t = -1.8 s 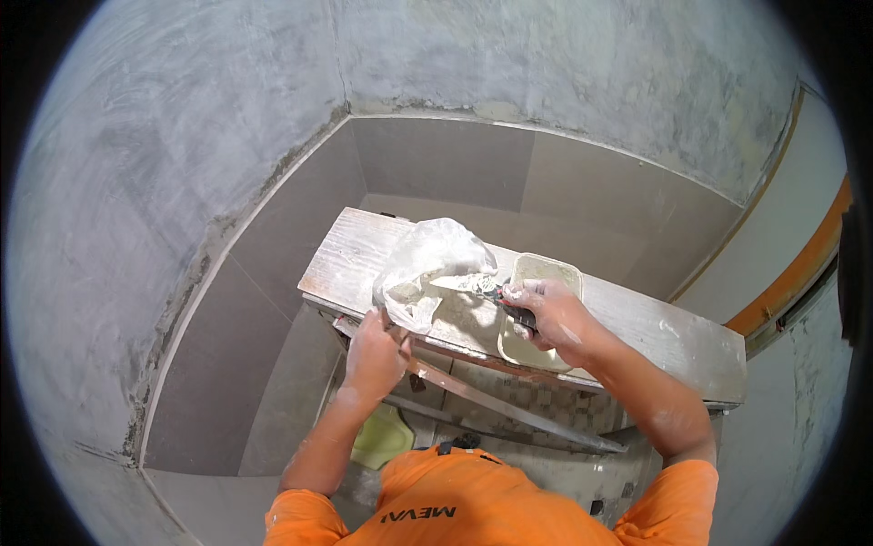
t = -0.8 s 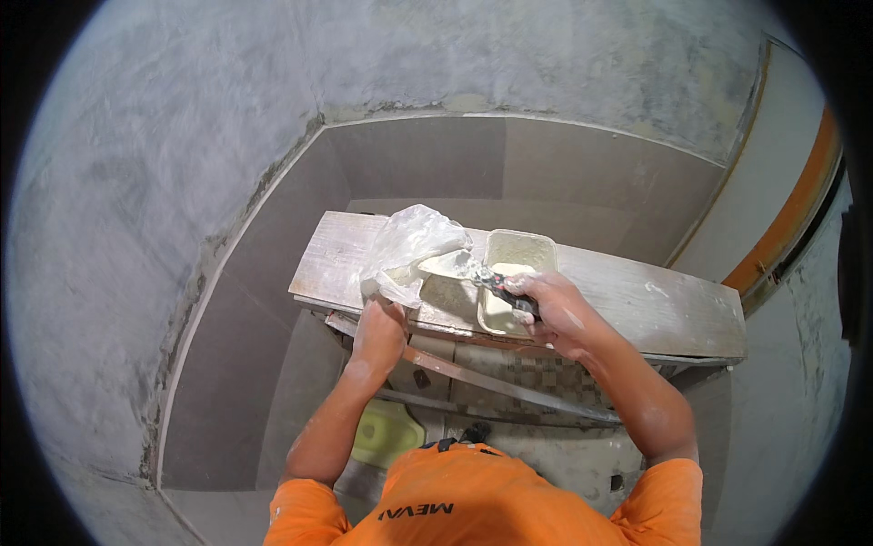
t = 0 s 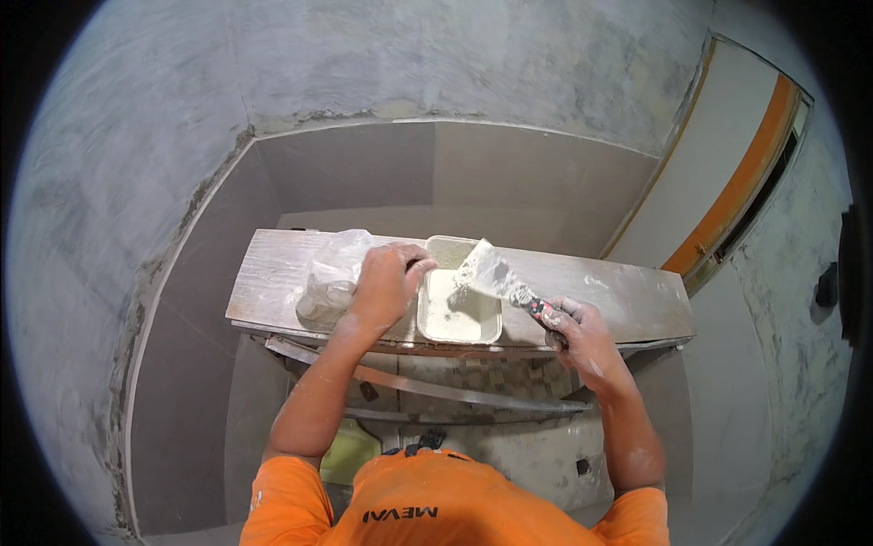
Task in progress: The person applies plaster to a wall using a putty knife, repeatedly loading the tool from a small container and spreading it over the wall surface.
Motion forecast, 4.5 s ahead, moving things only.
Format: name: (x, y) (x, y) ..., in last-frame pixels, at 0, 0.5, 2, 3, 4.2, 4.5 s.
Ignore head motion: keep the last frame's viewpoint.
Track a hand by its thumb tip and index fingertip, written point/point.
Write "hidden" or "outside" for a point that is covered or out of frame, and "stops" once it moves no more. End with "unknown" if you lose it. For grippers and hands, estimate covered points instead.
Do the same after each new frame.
putty knife with black and red handle: (516, 291) (529, 307) (670, 433) (764, 414) (786, 309) (789, 303)
white rectangular plastic plaster tub: (460, 289) (460, 294) (669, 416) (750, 411) (786, 300) (787, 297)
left hand: (431, 266)/(427, 260) (429, 304)/(410, 296) (657, 403)/(664, 394) (747, 389)/(748, 389) (788, 278)/(783, 288) (788, 276)/(783, 287)
right hand: (546, 311)/(537, 319) (565, 323)/(558, 321) (655, 454)/(673, 442) (755, 427)/(764, 424) unknown

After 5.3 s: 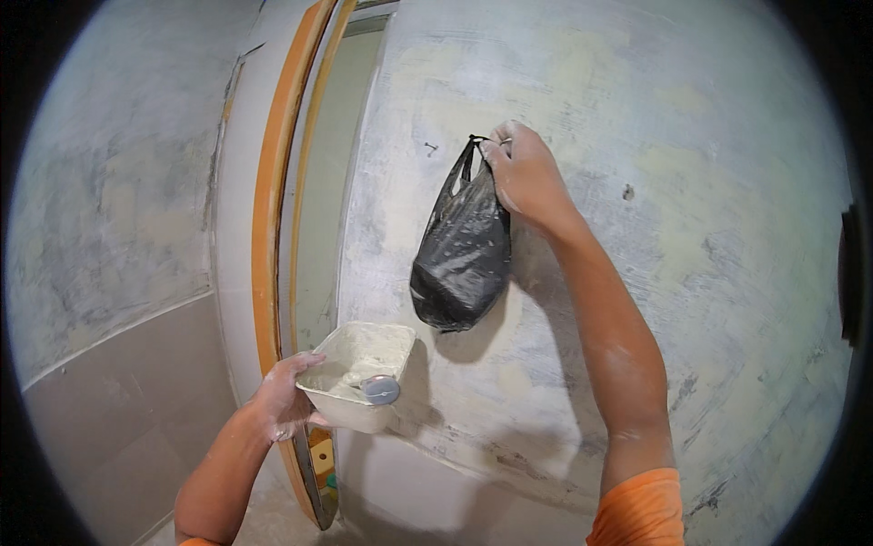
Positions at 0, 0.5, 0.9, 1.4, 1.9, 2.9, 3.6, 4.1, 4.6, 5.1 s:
putty knife with black and red handle: (371, 388) (352, 379) (362, 379) (396, 420) (480, 496) (526, 543) (534, 533) (504, 507) (555, 475) (560, 508)
white rectangular plastic plaster tub: (359, 374) (340, 364) (348, 362) (375, 399) (450, 474) (513, 516) (483, 486) (487, 469) (534, 458) (517, 493)
black plastic bag: (462, 254) (404, 238) (429, 256) (394, 248) stops
left hand: (323, 356)/(338, 358) (306, 349)/(322, 350) (316, 350)/(333, 349) (343, 401)/(351, 385) (424, 490)/(416, 459) (482, 518)/(488, 495) (455, 495)/(458, 461) (457, 488)/(453, 447) (494, 452)/(506, 424) (486, 480)/(502, 452)
right hand: (491, 142)/(497, 146) (428, 131)/(435, 131) (457, 141)/(462, 134) (425, 434)/(434, 384) (496, 523)/(510, 499) outside (555, 543)/(557, 533) outside/(510, 537) (560, 500)/(571, 496) (582, 531)/(582, 526)

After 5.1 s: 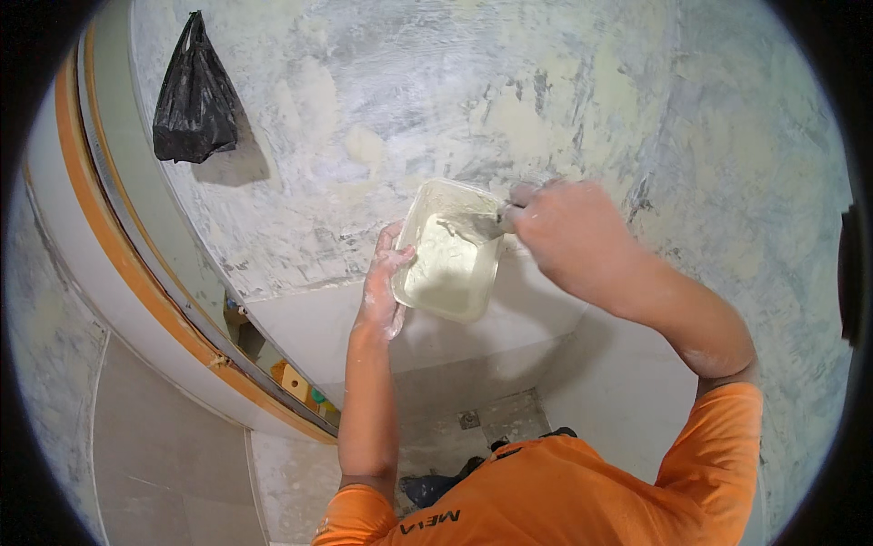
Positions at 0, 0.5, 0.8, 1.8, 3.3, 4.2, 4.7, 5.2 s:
putty knife with black and red handle: (494, 222) (470, 271) (475, 226) (445, 303) (462, 291) (458, 313) (491, 279) (509, 281)
white rectangular plastic plaster tub: (449, 250) (456, 243) (462, 242) (425, 253) (445, 251) (432, 261) (462, 269) (478, 288)
left hand: (408, 250)/(407, 222) (422, 250)/(418, 229) (426, 256)/(420, 227) (400, 281)/(380, 258) (416, 276)/(402, 245) (401, 262)/(391, 246) (427, 270)/(427, 256) (443, 294)/(473, 284)
right hand: (536, 234)/(532, 230) (515, 289)/(514, 278) (509, 253)/(507, 238) (484, 344)/(483, 332) (495, 317)/(494, 314) (476, 319)/(486, 336) (502, 285)/(500, 294) (521, 300)/(525, 283)

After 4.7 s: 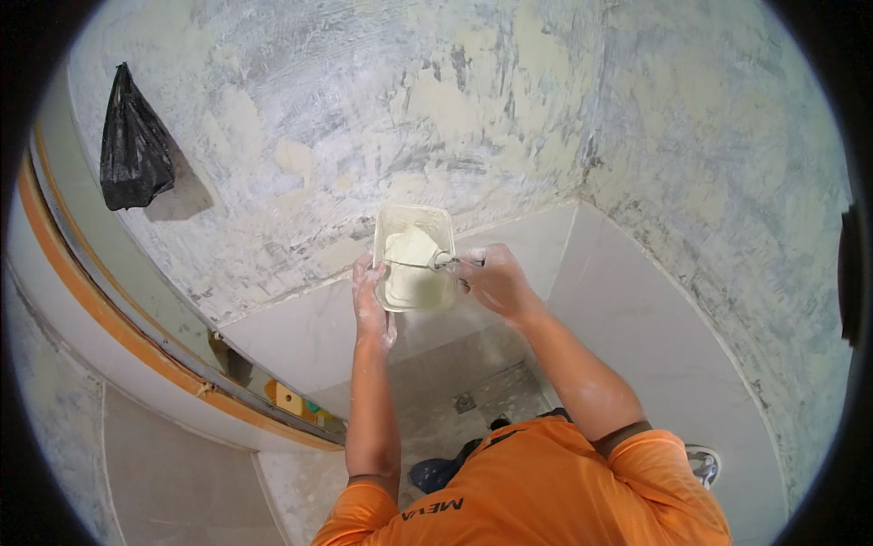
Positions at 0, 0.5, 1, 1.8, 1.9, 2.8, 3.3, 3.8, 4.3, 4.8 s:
putty knife with black and red handle: (439, 263) (456, 263) (457, 270) (444, 271) (444, 281) (446, 261) (427, 308) (436, 281) (428, 264) (434, 309)
white rectangular plastic plaster tub: (413, 258) (431, 274) (422, 277) (433, 276) (428, 276) (408, 281) (394, 273) (398, 260) (372, 265) (385, 264)
left hand: (377, 265)/(377, 251) (397, 286)/(426, 270) (387, 285)/(416, 263) (389, 270)/(426, 255) (393, 269)/(428, 254) (375, 285)/(400, 264) (362, 279)/(387, 256) (353, 260)/(389, 238) (328, 270)/(357, 242) (337, 264)/(364, 249)
right hand: (450, 267)/(452, 276) (471, 280)/(473, 262) (489, 281)/(487, 261) (473, 299)/(462, 271) (467, 316)/(454, 289) (477, 286)/(469, 272) (471, 324)/(459, 310) (464, 293)/(466, 291) (463, 274)/(473, 274) (456, 300)/(467, 321)

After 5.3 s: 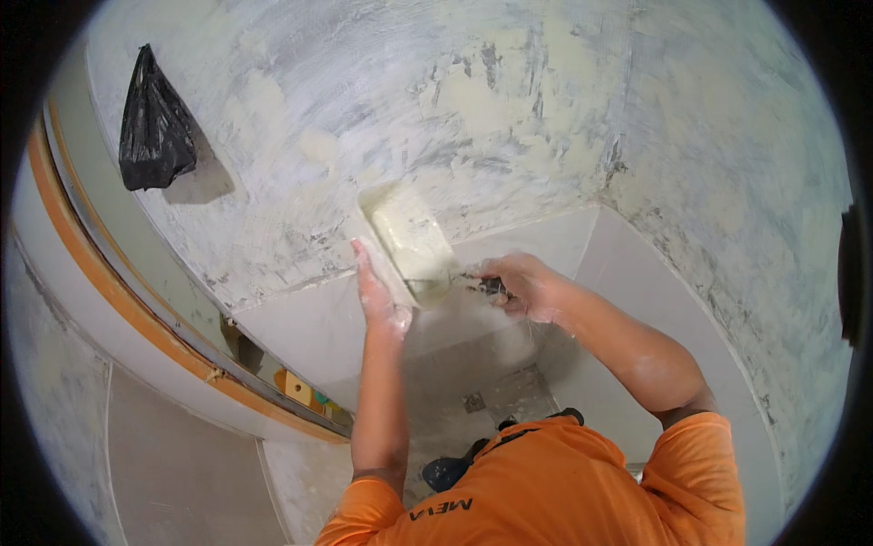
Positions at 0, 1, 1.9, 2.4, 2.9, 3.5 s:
putty knife with black and red handle: (461, 281) (472, 213) (473, 289) (495, 296) (497, 337) (491, 234)
white rectangular plastic plaster tub: (402, 246) (442, 248) (428, 257) (447, 276) (459, 295) (451, 272)
left hand: (353, 243)/(381, 228) (388, 249)/(424, 225) (390, 256)/(420, 236) (401, 273)/(428, 263) (417, 283)/(447, 277) (410, 273)/(438, 258)
right hand: (474, 271)/(481, 283) (504, 225)/(499, 204) (496, 301)/(488, 289) (517, 312)/(523, 306) (510, 335)/(506, 347) (514, 257)/(519, 242)

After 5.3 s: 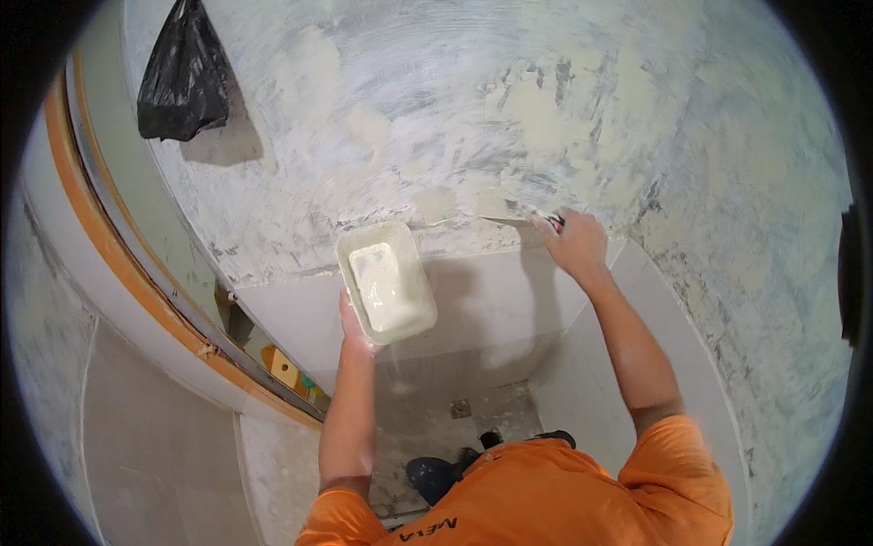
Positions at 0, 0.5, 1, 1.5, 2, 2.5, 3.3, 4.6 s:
putty knife with black and red handle: (527, 218) (519, 243) (469, 250) (515, 163) (507, 180) (506, 234) (486, 226) (473, 295)
white rectangular plastic plaster tub: (386, 281) (367, 288) (356, 309) (383, 271) (387, 267) (364, 288) (366, 286) (402, 296)
left hand: (348, 279)/(376, 259) (336, 285)/(359, 265) (330, 305)/(346, 287) (351, 264)/(371, 245) (349, 261)/(368, 242) (325, 291)/(340, 268) (317, 298)/(335, 272) (347, 293)/(372, 273)
right hand: (533, 226)/(557, 234) (527, 248)/(544, 259) (484, 268)/(496, 268) (529, 181)/(537, 197) (511, 202)/(517, 218) (507, 253)/(508, 267) (497, 236)/(488, 240) (499, 321)/(494, 304)

